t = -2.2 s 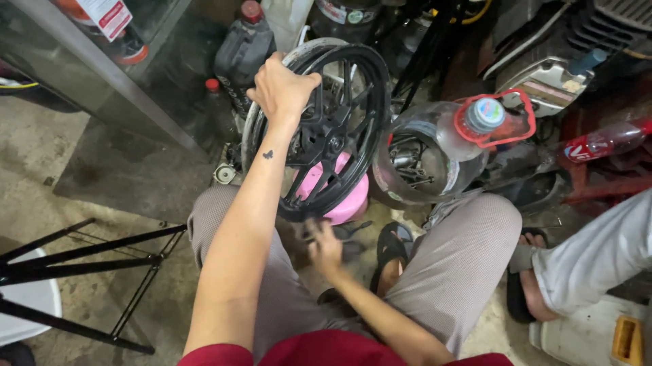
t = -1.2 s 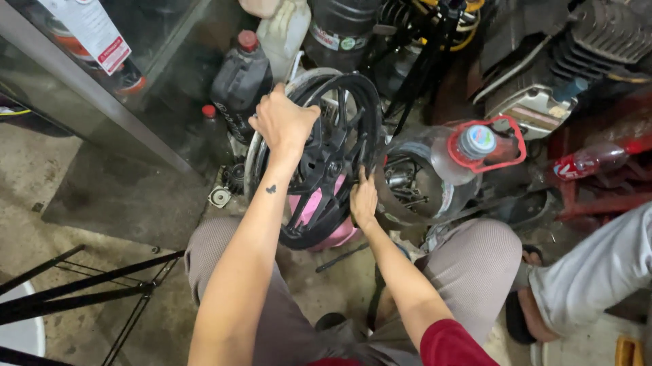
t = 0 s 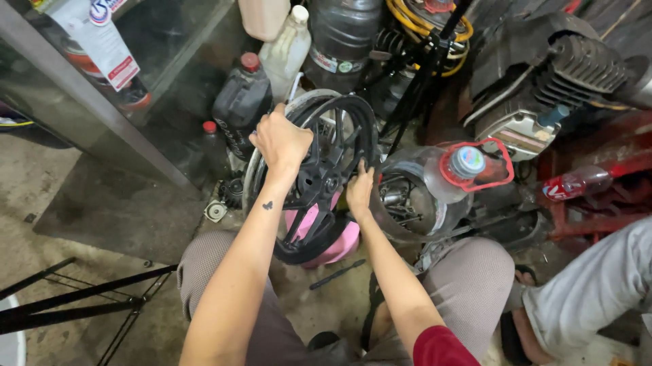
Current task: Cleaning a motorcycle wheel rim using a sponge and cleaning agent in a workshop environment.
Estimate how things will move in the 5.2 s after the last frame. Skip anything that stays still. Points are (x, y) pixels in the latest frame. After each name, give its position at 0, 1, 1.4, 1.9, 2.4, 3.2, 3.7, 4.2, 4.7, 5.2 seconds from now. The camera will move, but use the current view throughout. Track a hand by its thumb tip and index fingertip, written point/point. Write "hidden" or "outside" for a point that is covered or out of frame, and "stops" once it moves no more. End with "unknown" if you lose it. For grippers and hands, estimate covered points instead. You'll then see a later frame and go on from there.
yellow and grey cleaning sponge cloth: (354, 181) (351, 186) (342, 212) (316, 261) (344, 221) (320, 233) (320, 235) (321, 233) (330, 206) (343, 202)
right hand: (357, 178)/(361, 159) (360, 169)/(361, 160) (352, 195)/(353, 189) (320, 247)/(319, 236) (346, 234)/(346, 210) (339, 212)/(344, 193) (331, 222)/(328, 200) (333, 232)/(323, 211) (342, 191)/(347, 168) (355, 185)/(353, 161)

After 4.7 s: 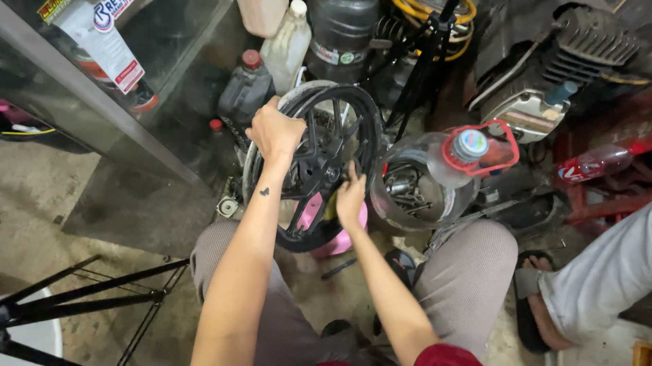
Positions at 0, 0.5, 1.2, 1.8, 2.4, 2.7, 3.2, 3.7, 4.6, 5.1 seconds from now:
black motorcycle wheel rim: (315, 167) (317, 171) (315, 168) (316, 165) (315, 168) (317, 169) (321, 169) (322, 169) (328, 174) (327, 178)
yellow and grey cleaning sponge cloth: (334, 201) (348, 197) (341, 216) (351, 224) (352, 204) (340, 125) (291, 169) (310, 145) (326, 155) (350, 166)
left hand: (295, 125)/(279, 103) (297, 124)/(283, 103) (296, 123)/(283, 102) (295, 118)/(287, 100) (316, 101)/(285, 102) (286, 103)/(286, 103) (289, 104)/(286, 102) (296, 103)/(291, 102) (307, 108)/(306, 104) (322, 108)/(319, 114)
right hand: (346, 186)/(349, 163) (359, 179)/(356, 156) (344, 204)/(342, 197) (347, 206)/(342, 202) (363, 179)/(357, 177) (348, 106)/(348, 96) (291, 176)/(292, 148) (326, 112)/(321, 109) (332, 117)/(320, 125) (355, 97)/(322, 116)

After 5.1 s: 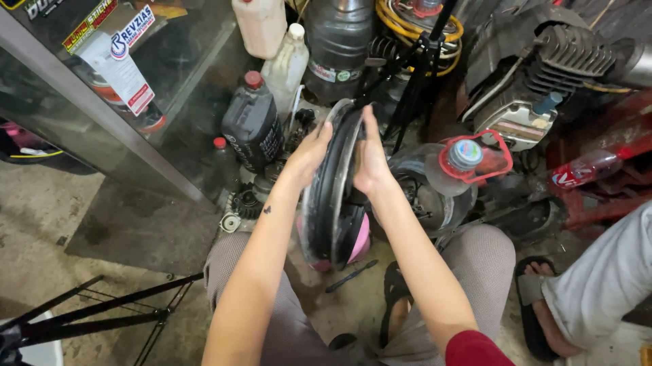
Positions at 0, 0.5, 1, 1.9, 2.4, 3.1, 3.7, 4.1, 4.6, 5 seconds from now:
black motorcycle wheel rim: (334, 185) (354, 189) (351, 190) (336, 181) (337, 181) (335, 184) stops
yellow and grey cleaning sponge cloth: (357, 173) (364, 177) (373, 182) (341, 247) (341, 251) (354, 233) (360, 195) (358, 147) (345, 117) (359, 145)
left hand: (329, 119)/(325, 124) (351, 128)/(339, 148) (348, 128)/(348, 136) (314, 126)/(316, 145) (316, 127)/(307, 149) (317, 134)/(316, 139) (307, 134)/(308, 138) stops
right hand: (360, 107)/(328, 127) (347, 138)/(356, 145) (371, 176)/(379, 178) (339, 264)/(330, 253) (345, 276)/(337, 264) (357, 234)/(355, 223) (366, 195)/(368, 185) (368, 144)/(369, 137) (354, 117)/(352, 103) (366, 144)/(365, 138)

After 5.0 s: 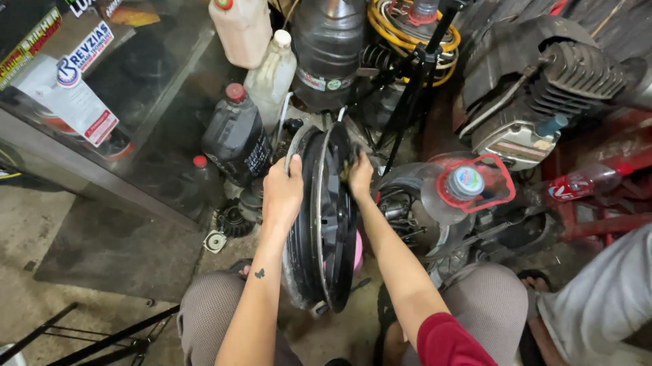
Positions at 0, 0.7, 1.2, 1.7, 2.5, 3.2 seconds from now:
black motorcycle wheel rim: (320, 216) (322, 213) (327, 214) (321, 214) (321, 220) (334, 218)
yellow and grey cleaning sponge cloth: (350, 159) (353, 231) (339, 277) (324, 319) (341, 126) (353, 126)
left hand: (295, 160)/(299, 164) (299, 156)/(302, 160) (302, 156)/(306, 160) (291, 155)/(296, 161) (292, 154)/(294, 157) (315, 150)/(315, 160)
right hand: (358, 157)/(357, 151) (357, 237)/(359, 218) (345, 278)/(342, 269) (340, 308)/(327, 308) (342, 131)/(341, 118) (347, 123)/(344, 127)

